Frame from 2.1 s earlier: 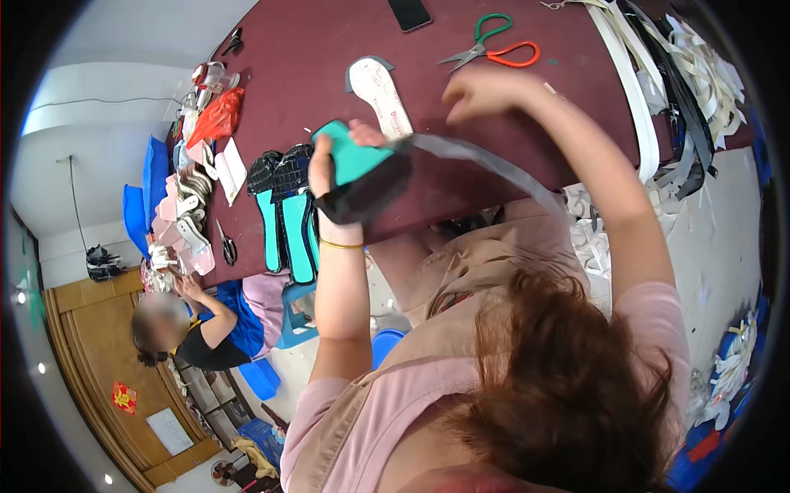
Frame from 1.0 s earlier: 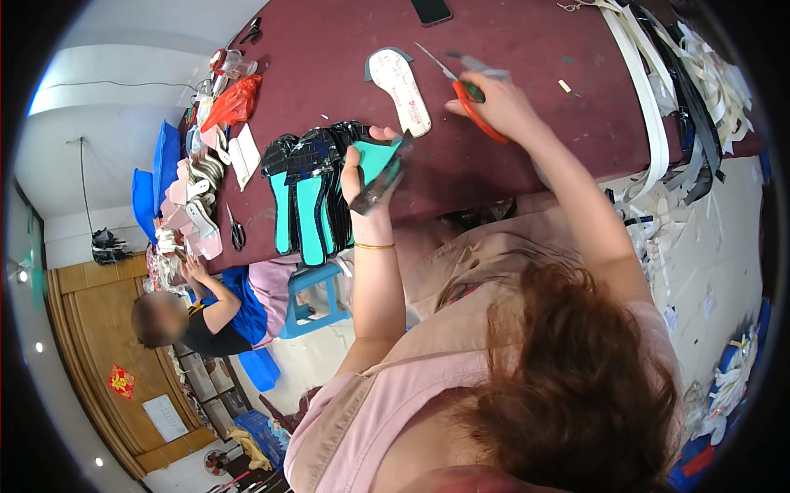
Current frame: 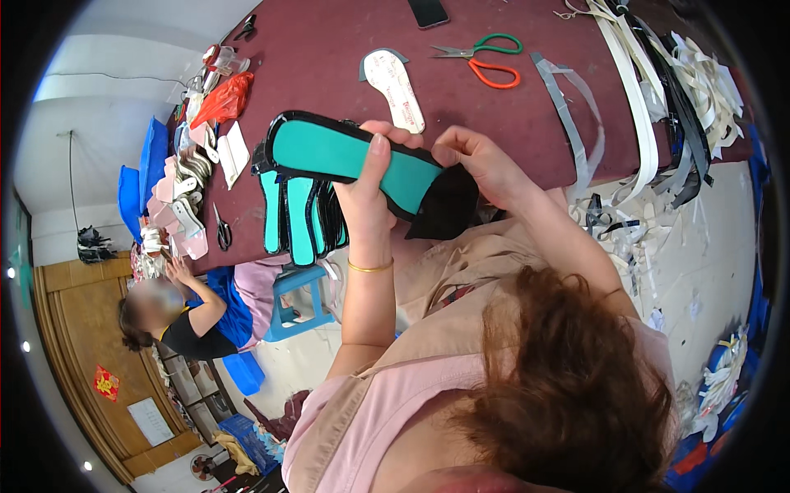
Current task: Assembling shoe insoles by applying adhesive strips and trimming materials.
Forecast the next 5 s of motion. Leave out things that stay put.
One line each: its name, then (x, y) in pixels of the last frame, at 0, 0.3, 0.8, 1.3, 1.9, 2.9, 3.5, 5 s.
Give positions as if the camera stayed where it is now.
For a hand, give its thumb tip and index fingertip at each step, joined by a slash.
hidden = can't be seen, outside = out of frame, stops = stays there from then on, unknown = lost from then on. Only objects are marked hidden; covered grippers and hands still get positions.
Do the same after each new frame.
teal insole with black toe and edging: (374, 168) (389, 173) (433, 203) (432, 209) (290, 203) stops
teal insole with white printed back: (394, 89) (394, 89) (394, 89) (394, 89) (394, 89) (394, 89) (380, 75) (368, 184)
long gray-black edging strip: (570, 120) (570, 120) (570, 120) (570, 120) (564, 110) (377, 265) (517, 161) (449, 222)
left hand: (381, 136)/(386, 123) (398, 145)/(406, 129) (375, 137)/(415, 145) (404, 139)/(411, 142) (393, 196)/(420, 191) (216, 282)/(218, 270) (432, 76)/(389, 62) (339, 166)/(326, 148)
right hand: (432, 146)/(443, 161) (429, 195)/(449, 188) (400, 121)/(397, 134) (417, 179)/(411, 165) (541, 110)/(551, 106) (676, 174)/(678, 166) (547, 79)/(554, 97) (387, 155)/(394, 150)

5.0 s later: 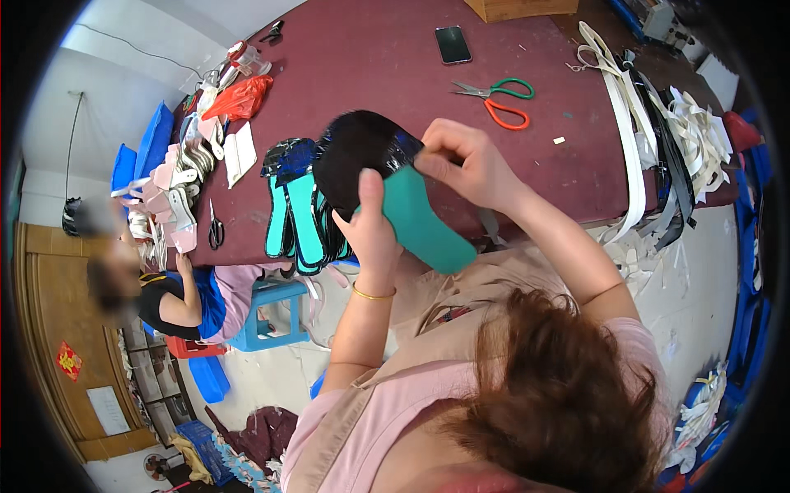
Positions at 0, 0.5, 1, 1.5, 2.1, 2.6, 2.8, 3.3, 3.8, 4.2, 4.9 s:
teal insole with white printed back: (393, 195) (402, 180) (360, 157) (429, 160) (401, 208) (378, 190) (380, 201) (362, 204) (351, 196) (365, 218) (365, 214)
scissors with red and green handles: (495, 97) (495, 97) (495, 97) (495, 97) (495, 97) (495, 97) (495, 97) (496, 91) (475, 238) (466, 236) (522, 111)
long gray-black edging strip: (489, 224) (504, 235) (520, 219) (536, 201) hidden hidden hidden (483, 161) (463, 184) (457, 188) hidden
left hand: (375, 171)/(360, 154) (381, 150)/(385, 144) (353, 165)/(382, 145) (427, 185)/(456, 187) (404, 174)/(413, 173) (331, 145)/(394, 128) (324, 164)/(402, 146) (340, 165)/(360, 160) (343, 170)/(357, 158) (351, 172)/(362, 165) (328, 197)/(370, 157)
right hand: (418, 170)/(423, 167) (417, 145)/(424, 164) (405, 172)/(416, 180) (475, 140)/(478, 128) (441, 185)/(447, 181) (409, 177)/(420, 177) (432, 178)/(441, 190) (489, 115)/(487, 106) (464, 258)/(449, 217) (447, 251)/(449, 227) (461, 197)/(465, 172)

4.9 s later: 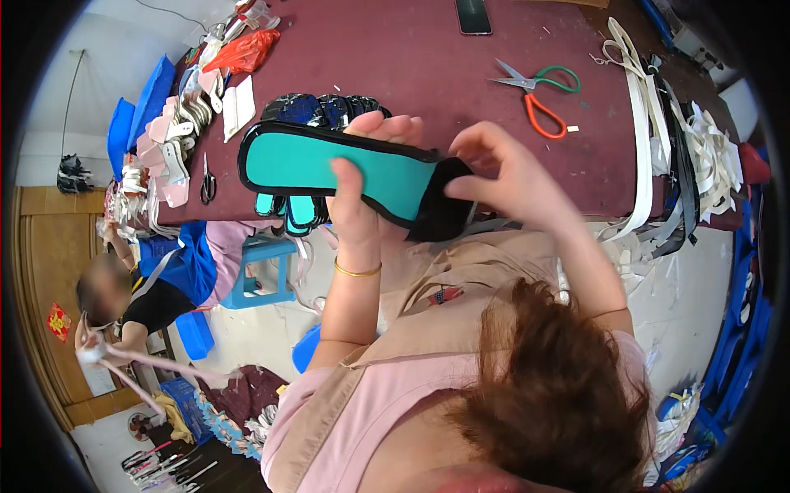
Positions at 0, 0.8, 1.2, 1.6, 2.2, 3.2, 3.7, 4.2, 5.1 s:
teal insole with white printed back: (364, 175) (420, 178) (445, 184) (408, 150) (296, 156) hidden hidden hidden hidden
larger stack of teal and black insoles: (327, 123) (327, 123) (327, 123) (327, 123) (283, 192) (427, 148) (463, 149) (457, 123) (431, 146)
smaller stack of teal and black insoles: (269, 201) (269, 201) (269, 201) (269, 201) (269, 201) (269, 201) (269, 201) (269, 201) (291, 158)
left hand: (326, 153)/(376, 114) (329, 96)/(412, 78) (393, 113)/(386, 89) (366, 134)/(412, 139) (292, 173)/(275, 169) (405, 114)/(404, 116) (444, 122)/(439, 110) (462, 177)/(403, 114) (285, 148)/(296, 153)
right hand: (468, 170)/(476, 143) (445, 195)/(440, 215) (457, 165)/(439, 165) (432, 112)/(408, 122) (328, 139)/(330, 122) (475, 133)/(476, 106) (501, 137)/(512, 115) (481, 183)/(487, 131) (421, 160)/(427, 112)

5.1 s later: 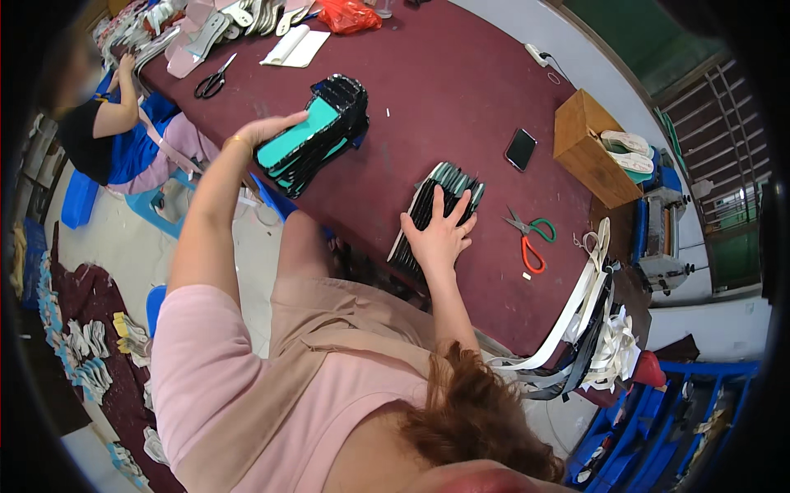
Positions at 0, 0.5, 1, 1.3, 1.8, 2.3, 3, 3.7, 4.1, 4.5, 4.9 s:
larger stack of teal and black insoles: (434, 219) (427, 208) (418, 205) (444, 180) (415, 205) (422, 200) stops
smaller stack of teal and black insoles: (315, 133) (365, 158) (372, 172) (385, 128) (371, 170) (372, 164) (346, 165) (363, 163) (363, 162) (368, 166) (368, 166)
pale rubber band: hidden hidden hidden hidden hidden hidden hidden hidden (608, 114) (324, 192) (327, 209)
left hand: (310, 118)/(308, 129) (388, 180)/(351, 129) (350, 142)/(352, 150) (346, 171)/(351, 143) (355, 162)/(337, 152) (335, 133)/(341, 146) (321, 165)/(305, 165) (344, 166)/(317, 166) (348, 162)/(321, 163) (293, 165)/(326, 179) (320, 191)/(317, 199)
right hand: (407, 219)/(440, 188) (397, 201)/(428, 177) (415, 212)/(451, 199) (426, 240)/(497, 194) (403, 207)/(446, 194) (455, 219)/(453, 206) (592, 136)/(591, 135) (607, 129)/(612, 135) (603, 107)/(603, 102) (314, 167)/(305, 168) (330, 221)/(333, 208)

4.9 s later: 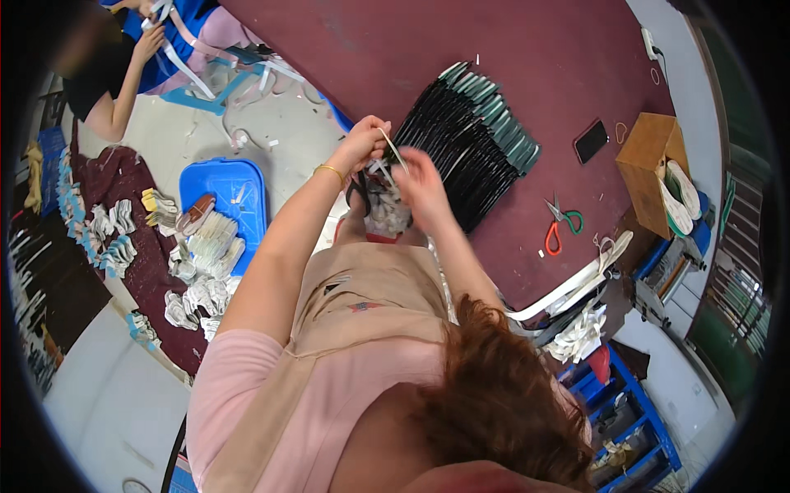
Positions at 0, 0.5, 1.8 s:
larger stack of teal and black insoles: (479, 168) (479, 168) (185, 236)
smaller stack of teal and black insoles: (438, 121) (438, 121) (203, 258)
pale rubber band: (393, 149) (455, 168) (203, 245)
left hand: (388, 122)/(382, 129) (415, 124)/(398, 149) (218, 283)/(232, 270)
right hand: (396, 172)/(400, 155) (509, 189)/(490, 187) (186, 243)/(180, 220)

